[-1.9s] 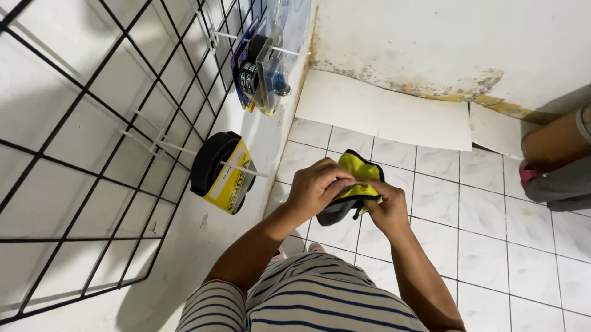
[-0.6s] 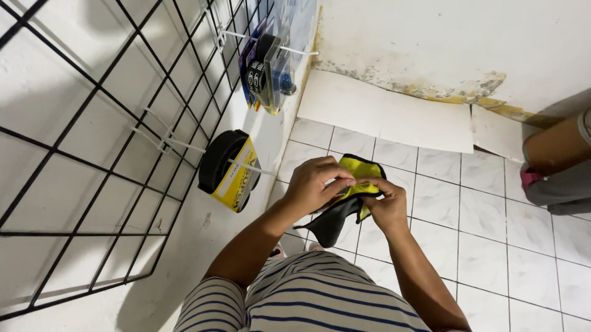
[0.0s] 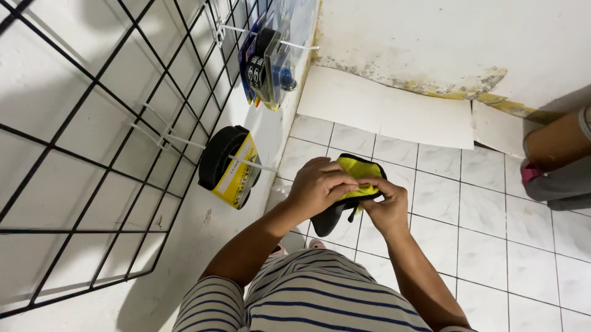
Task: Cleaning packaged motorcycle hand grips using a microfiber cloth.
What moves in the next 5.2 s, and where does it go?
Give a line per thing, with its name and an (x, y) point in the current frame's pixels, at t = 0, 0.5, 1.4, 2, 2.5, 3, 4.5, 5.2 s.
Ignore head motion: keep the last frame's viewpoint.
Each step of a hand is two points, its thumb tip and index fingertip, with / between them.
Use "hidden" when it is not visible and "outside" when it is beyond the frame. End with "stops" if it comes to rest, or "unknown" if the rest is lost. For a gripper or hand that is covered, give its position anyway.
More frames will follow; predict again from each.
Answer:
yellow and gray microfiber cloth: (355, 187) (356, 188) (356, 194) (359, 190) (369, 187) (380, 188) (376, 193) (363, 194)
black hand grips in clear bag: hidden hidden (338, 196) (342, 194) (346, 192) (352, 201) (346, 193) (342, 202)
left hand: (353, 185)/(352, 183) (354, 182)/(354, 180) (351, 181)/(351, 178) (358, 186)/(356, 184) (347, 176)/(345, 176) (342, 181)/(341, 166) (342, 183)/(339, 183) (354, 189)/(351, 186)
right hand: (359, 197)/(358, 181) (363, 196)/(359, 180) (364, 198)/(361, 179) (363, 197)/(362, 181) (379, 200)/(375, 180) (386, 202)/(375, 180) (377, 206)/(382, 179) (370, 203)/(368, 185)

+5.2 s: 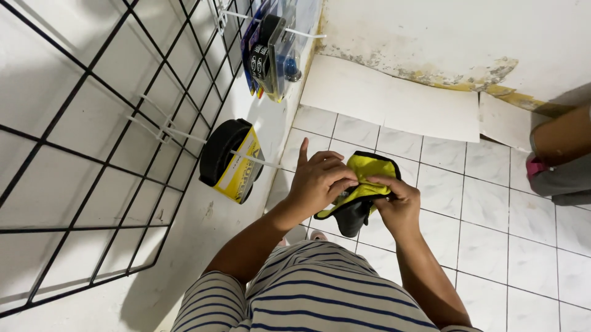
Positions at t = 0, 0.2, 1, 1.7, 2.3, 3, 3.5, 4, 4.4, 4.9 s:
yellow and gray microfiber cloth: (365, 186) (366, 184) (364, 186) (371, 181) (384, 189) (374, 183) (377, 181) (389, 176) (372, 183) (376, 181)
black hand grips in clear bag: (344, 195) (348, 191) (344, 187) (344, 182) (344, 176) (353, 188) (352, 179) (359, 183) (351, 188) (350, 181)
left hand: (357, 182)/(353, 179) (355, 182)/(352, 180) (355, 175)/(351, 171) (364, 181)/(359, 183) (342, 162)/(340, 163) (357, 173)/(356, 175) (346, 172)/(345, 174) (354, 177)/(351, 177) (353, 180)/(350, 182) (343, 173)/(341, 176)
right hand: (372, 196)/(370, 178) (370, 195)/(370, 181) (364, 195)/(364, 178) (370, 194)/(370, 180) (392, 195)/(394, 177) (373, 192)/(373, 174) (379, 189)/(376, 171) (380, 197)/(387, 172) (365, 194)/(372, 178) (378, 187)/(378, 174)

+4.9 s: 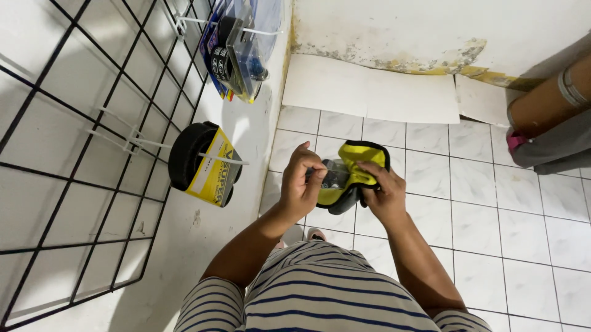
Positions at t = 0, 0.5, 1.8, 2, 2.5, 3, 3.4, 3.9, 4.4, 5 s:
yellow and gray microfiber cloth: (360, 172) (386, 171) (377, 182) (373, 178) (374, 184) (360, 184) (359, 178) (371, 176) (397, 173) (353, 156)
black hand grips in clear bag: (333, 174) (331, 165) (328, 167) (332, 170) (333, 174) (337, 191) (336, 188) (334, 185) (327, 162) (328, 168)
left hand: (323, 167)/(323, 170) (289, 147)/(293, 151) (269, 142)/(273, 142) (273, 145)/(278, 143) (278, 145)/(276, 134) (352, 186)/(351, 179) (356, 184)/(351, 182) (350, 174)/(348, 170) (322, 147)/(319, 146) (334, 148)/(331, 146)
right hand: (363, 178)/(360, 165) (396, 175)/(400, 158) (376, 182)/(392, 155) (371, 184)/(381, 156) (378, 189)/(375, 167) (364, 201)/(354, 182) (355, 194)/(352, 175) (368, 190)/(364, 173) (400, 183)/(409, 159) (353, 160)/(346, 142)

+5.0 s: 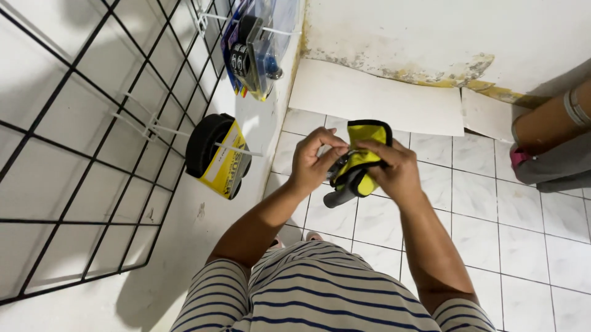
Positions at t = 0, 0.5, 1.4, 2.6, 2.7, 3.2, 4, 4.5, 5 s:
yellow and gray microfiber cloth: (364, 159) (381, 154) (390, 172) (378, 181) (380, 181) (428, 176) (358, 187) (367, 184) (406, 183)
black hand grips in clear bag: (339, 168) (344, 153) (349, 162) (352, 171) (351, 170) (344, 164) (339, 170) (349, 173) (343, 168)
left hand: (347, 149)/(344, 147) (333, 126)/(330, 125) (334, 141)/(340, 139) (343, 158)/(345, 153) (341, 156)/(341, 155) (325, 143)/(319, 142) (357, 168)/(352, 169) (344, 159)/(338, 161) (323, 135)/(315, 140)
right hand: (363, 162)/(358, 144) (395, 155)/(391, 131) (402, 160)/(408, 127) (400, 158)/(405, 153) (405, 158)/(412, 150) (469, 171)/(466, 158) (367, 172)/(363, 153) (383, 166)/(382, 149) (451, 151)/(445, 138)

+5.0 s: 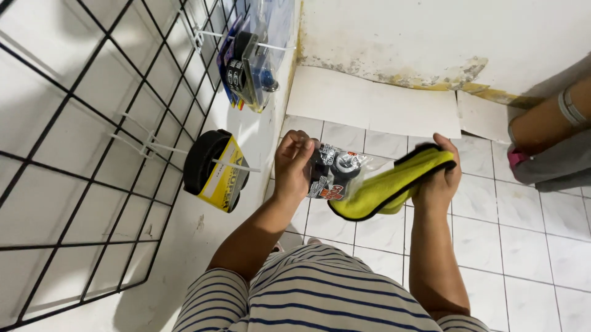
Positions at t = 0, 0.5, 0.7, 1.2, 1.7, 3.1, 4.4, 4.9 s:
yellow and gray microfiber cloth: (399, 183) (406, 175) (388, 177) (369, 188) (383, 180) (375, 182) (357, 181) (409, 162)
black hand grips in clear bag: (334, 172) (332, 177) (336, 180) (340, 176) (374, 145) (360, 144) (340, 146) (342, 144)
left hand: (312, 140)/(305, 145) (304, 136)/(301, 140) (315, 139)/(310, 144) (330, 144)/(325, 146) (337, 179)/(339, 165) (342, 169)/(330, 136) (334, 178)/(314, 147) (321, 161)/(315, 130)
right hand: (441, 149)/(434, 136) (438, 150)/(432, 131) (380, 183)/(407, 132) (373, 169)/(381, 148) (423, 151)/(412, 147) (409, 150)/(402, 148) (378, 153)/(380, 150) (418, 149)/(434, 121)

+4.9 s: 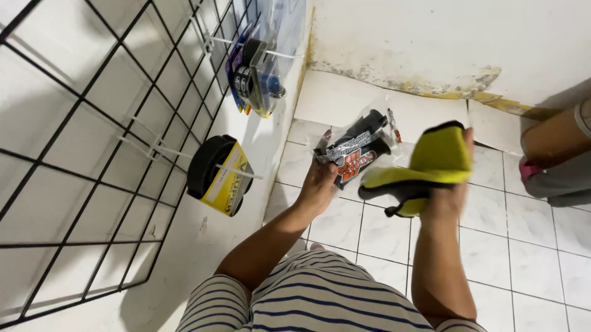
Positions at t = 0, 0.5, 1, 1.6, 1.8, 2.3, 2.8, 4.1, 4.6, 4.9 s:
yellow and gray microfiber cloth: (427, 171) (351, 187) (361, 183) (361, 183) (357, 183) (352, 180) (345, 195) (364, 181) (362, 169) (362, 184)
black hand grips in clear bag: (358, 148) (368, 145) (369, 146) (373, 149) (376, 152) (377, 149) (356, 139) (370, 138) (365, 140) (373, 138)
left hand: (336, 163)/(331, 133) (329, 165)/(327, 134) (335, 163)/(336, 134) (338, 166)/(334, 135) (342, 166)/(337, 136) (339, 167)/(339, 137) (323, 155)/(324, 124) (326, 153)/(332, 124) (329, 163)/(330, 132) (333, 165)/(331, 136)
right hand: (438, 157)/(456, 130) (352, 189)/(365, 148) (352, 192)/(356, 159) (356, 193)/(356, 163) (349, 199)/(343, 169) (347, 187)/(341, 157) (350, 203)/(337, 185) (360, 172)/(359, 141) (364, 167)/(364, 130) (363, 182)/(358, 143)

